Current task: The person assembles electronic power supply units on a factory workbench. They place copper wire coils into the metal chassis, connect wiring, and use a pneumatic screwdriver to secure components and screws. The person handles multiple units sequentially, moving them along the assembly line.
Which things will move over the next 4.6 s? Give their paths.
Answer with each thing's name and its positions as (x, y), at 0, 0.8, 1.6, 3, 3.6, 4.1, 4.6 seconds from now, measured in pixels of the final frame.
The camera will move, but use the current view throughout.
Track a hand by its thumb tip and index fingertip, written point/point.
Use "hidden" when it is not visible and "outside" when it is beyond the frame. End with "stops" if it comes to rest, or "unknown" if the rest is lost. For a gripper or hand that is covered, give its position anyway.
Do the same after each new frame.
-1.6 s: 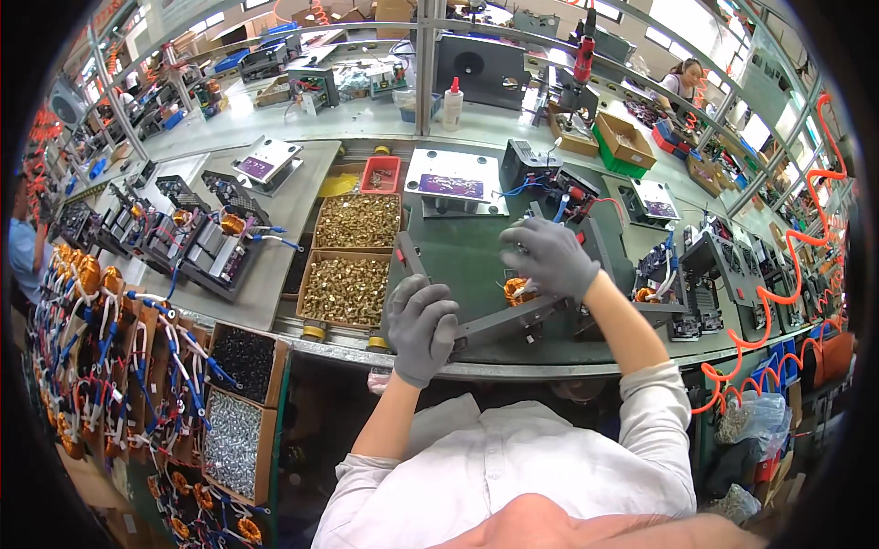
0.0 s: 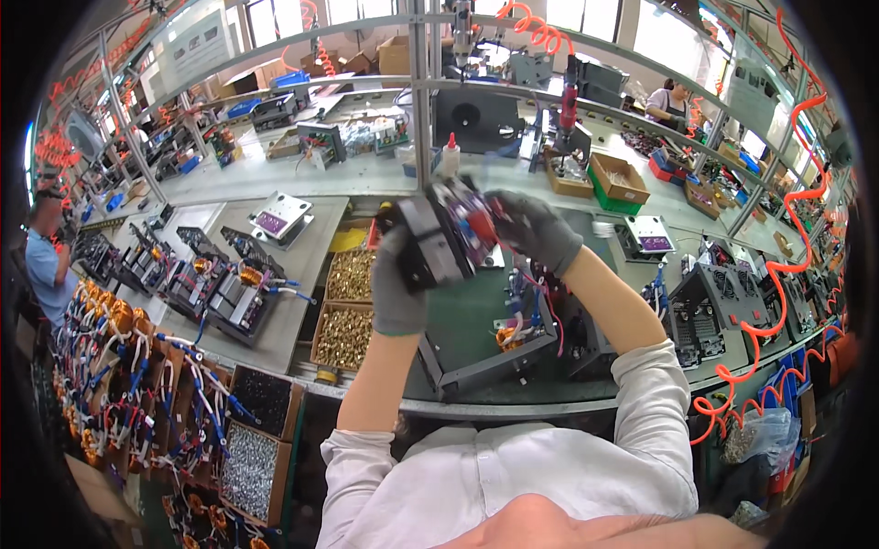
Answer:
dark gray metal chassis: (492, 357) (491, 375) (503, 357) (543, 338) stops
dark gray metal chassis: (582, 336) (582, 336) (582, 336) (582, 336) (582, 336) (638, 363) (620, 326)
purple circuit board module with heat sinks: (442, 236) (482, 342) (481, 342) (434, 329) stops
purple circuit board module with heat sinks: hidden (546, 268) (546, 268) (589, 261) (622, 290) (609, 337) (611, 311)
copper coil with blue and white leads: (510, 335) (508, 341) (507, 342) hidden (509, 315) stops
copper coil with blue and white leads: (634, 331) (634, 331) hidden hidden (647, 342) (646, 350) (634, 312)
left hand: (398, 233)/(415, 216) (475, 367)/(465, 339) (492, 388)/(472, 358) (569, 251)/(584, 236) (620, 302)/(614, 273) (611, 360)/(609, 337) (592, 337)/(601, 308)
right hand: (497, 224)/(490, 206) (504, 304)/(502, 299) (536, 216)/(534, 209) (596, 309)/(641, 230) (637, 349)/(644, 342) (639, 377)/(649, 371) (634, 319)/(639, 309)

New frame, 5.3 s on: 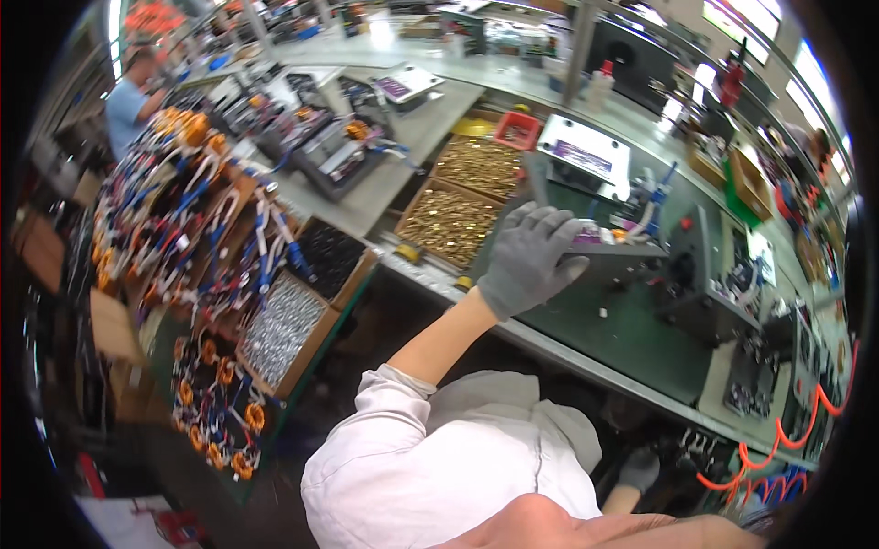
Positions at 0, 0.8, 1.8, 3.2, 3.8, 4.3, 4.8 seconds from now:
dark gray metal chassis: (607, 261) (576, 252) stops
pneumatic screwdriver with orange coiled hose: hidden hidden (577, 390) (471, 287) (465, 294) (458, 285) (465, 278)
left hand: (573, 253)/(565, 224) (314, 240)/(311, 235) (489, 277)/(503, 276) (374, 308)/(388, 312) (379, 307)/(394, 312) (377, 309)/(393, 318) (374, 314)/(390, 321)
right hand: (657, 447)/(653, 437) (679, 440)/(683, 433) (579, 404)/(561, 384) (467, 283)/(446, 289) (458, 287)/(442, 300) (454, 277)/(436, 290) (466, 274)/(447, 289)

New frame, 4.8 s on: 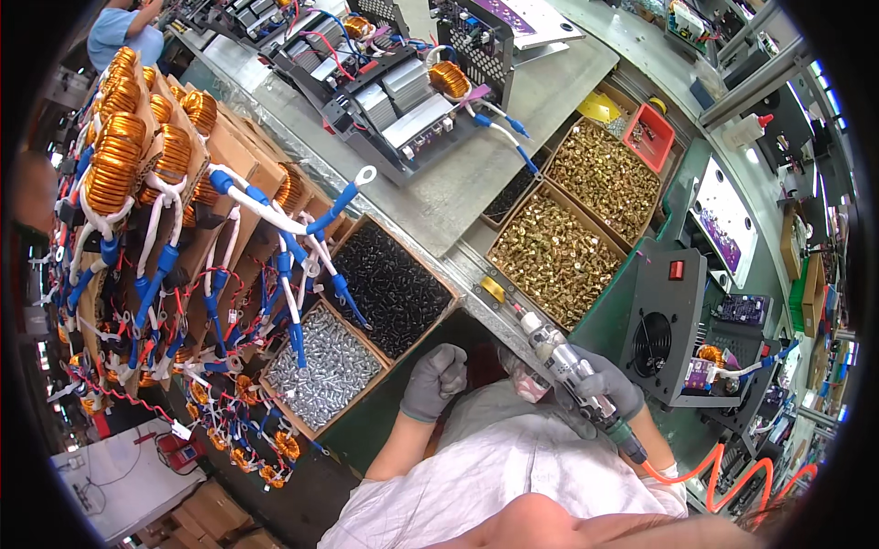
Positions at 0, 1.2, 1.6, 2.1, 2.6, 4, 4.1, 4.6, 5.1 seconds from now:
dark gray metal chassis: (684, 354) (684, 354) (684, 354) (667, 344) (647, 312) (688, 393) stops
purple circuit board module with heat sinks: (700, 368) (700, 368) (700, 368) (674, 313) (649, 277) (690, 345) stops
copper coil with blue and white leads: (710, 357) (710, 357) (710, 357) (704, 328) (692, 305) (714, 350) stops
pneumatic screwdriver with orange coiled hose: (574, 373) (602, 465) (625, 467) (649, 470) (646, 465) (612, 463) (613, 464) (628, 452) (630, 444)
left hand: (443, 350)/(460, 360) (568, 388)/(570, 395) (603, 412)/(611, 414) (691, 302)/(686, 295) (660, 265)/(659, 273) (645, 396)/(636, 399) (643, 393)/(637, 397) (633, 388)/(636, 392) (617, 376)/(622, 382)
right hand: (585, 391)/(544, 359) (594, 497)/(592, 434) (612, 497)/(633, 438) (637, 499)/(651, 441) (635, 490)/(654, 432) (593, 490)/(623, 443) (596, 490)/(622, 442) (614, 470)/(640, 424) (623, 457)/(639, 414)

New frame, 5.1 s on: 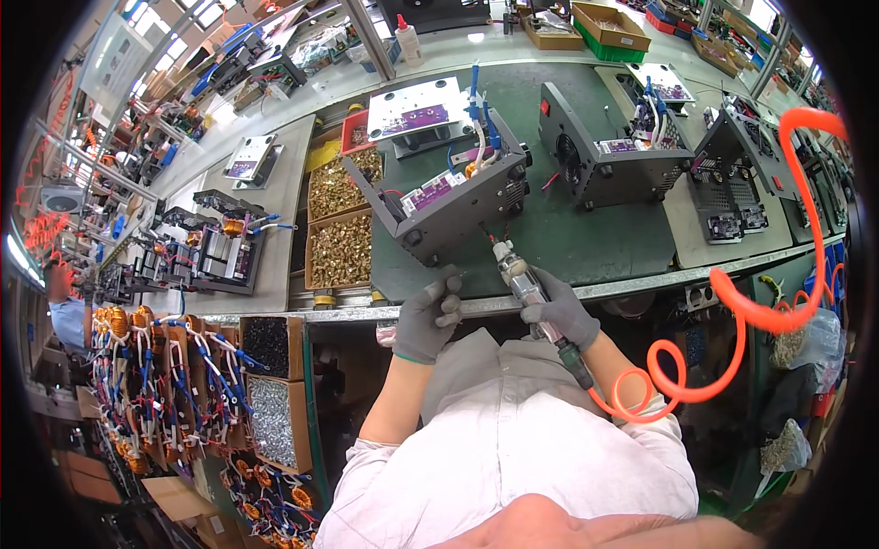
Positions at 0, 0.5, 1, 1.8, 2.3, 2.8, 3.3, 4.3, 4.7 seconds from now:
pneumatic screwdriver with orange coiled hose: (534, 301) (527, 337) (520, 342) (506, 322) (511, 344) (498, 314) (496, 313) (609, 329) (635, 322)
left hand: (429, 270)/(449, 269) (429, 267)/(450, 267) (438, 278)/(452, 284) (409, 279)/(422, 268) (419, 270)/(439, 278) (415, 273)/(438, 270) (403, 281)/(418, 266) (531, 227)/(549, 247) (569, 216)/(582, 241)
right hand: (529, 314)/(517, 274) (541, 365)/(510, 324) (522, 373)/(505, 312) (506, 347)/(489, 298) (519, 375)/(492, 328) (496, 349)/(487, 285) (498, 347)/(483, 287) (619, 358)/(586, 306) (647, 349)/(612, 296)

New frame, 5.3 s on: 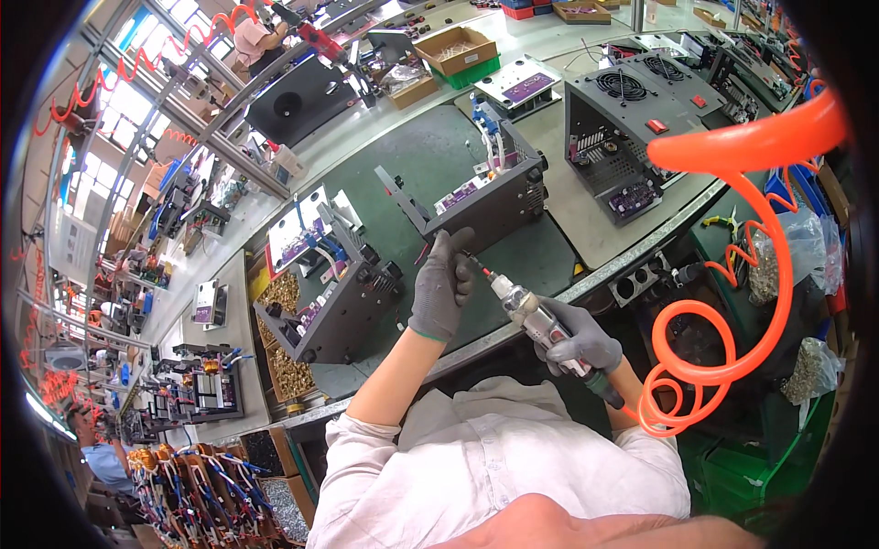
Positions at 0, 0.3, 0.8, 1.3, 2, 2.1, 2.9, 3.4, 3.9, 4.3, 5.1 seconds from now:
pneumatic screwdriver with orange coiled hose: (544, 328) (564, 305) (560, 292) (554, 291) (553, 294) (551, 291) (536, 343) (529, 355) (526, 356) (516, 311) (514, 330)
left hand: (440, 232)/(470, 237) (455, 162)/(445, 183) (500, 169)/(473, 197) (494, 168)/(467, 201) (495, 168)/(465, 199) (494, 168)/(466, 199) (425, 274)/(431, 261) (437, 275)/(454, 271) (442, 279)/(461, 284) (421, 278)/(439, 266) (425, 261)/(442, 262)
right hand: (552, 357)/(524, 308) (571, 335)/(548, 282) (567, 316)/(547, 267) (560, 306)/(536, 267) (557, 307)/(533, 272) (556, 305)/(534, 272) (550, 368)/(514, 329) (541, 379)/(510, 337) (535, 383)/(508, 335) (512, 335)/(501, 281) (526, 354)/(498, 316)

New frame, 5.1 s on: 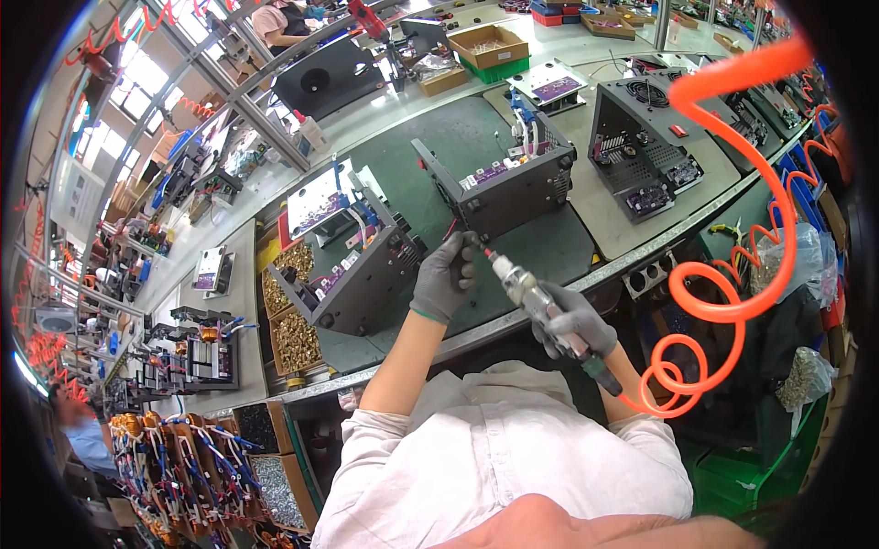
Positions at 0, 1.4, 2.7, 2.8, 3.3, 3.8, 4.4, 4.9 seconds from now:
pneumatic screwdriver with orange coiled hose: (540, 306) (569, 279) (536, 329) (536, 327) (534, 329) (535, 326) (536, 298) (584, 278)
left hand: (454, 235)/(471, 238) (471, 298)/(464, 293) (465, 259)/(469, 242) (464, 259)/(468, 240) (462, 259)/(465, 240) (469, 256)/(471, 239) (477, 197)/(472, 182) (324, 251)/(320, 238)
right hand: (553, 328)/(523, 293) (565, 289)/(560, 260) (537, 350)/(519, 301) (536, 348)/(519, 300) (537, 352)/(517, 303) (532, 355)/(528, 295) (528, 313)/(530, 269) (570, 296)/(583, 262)

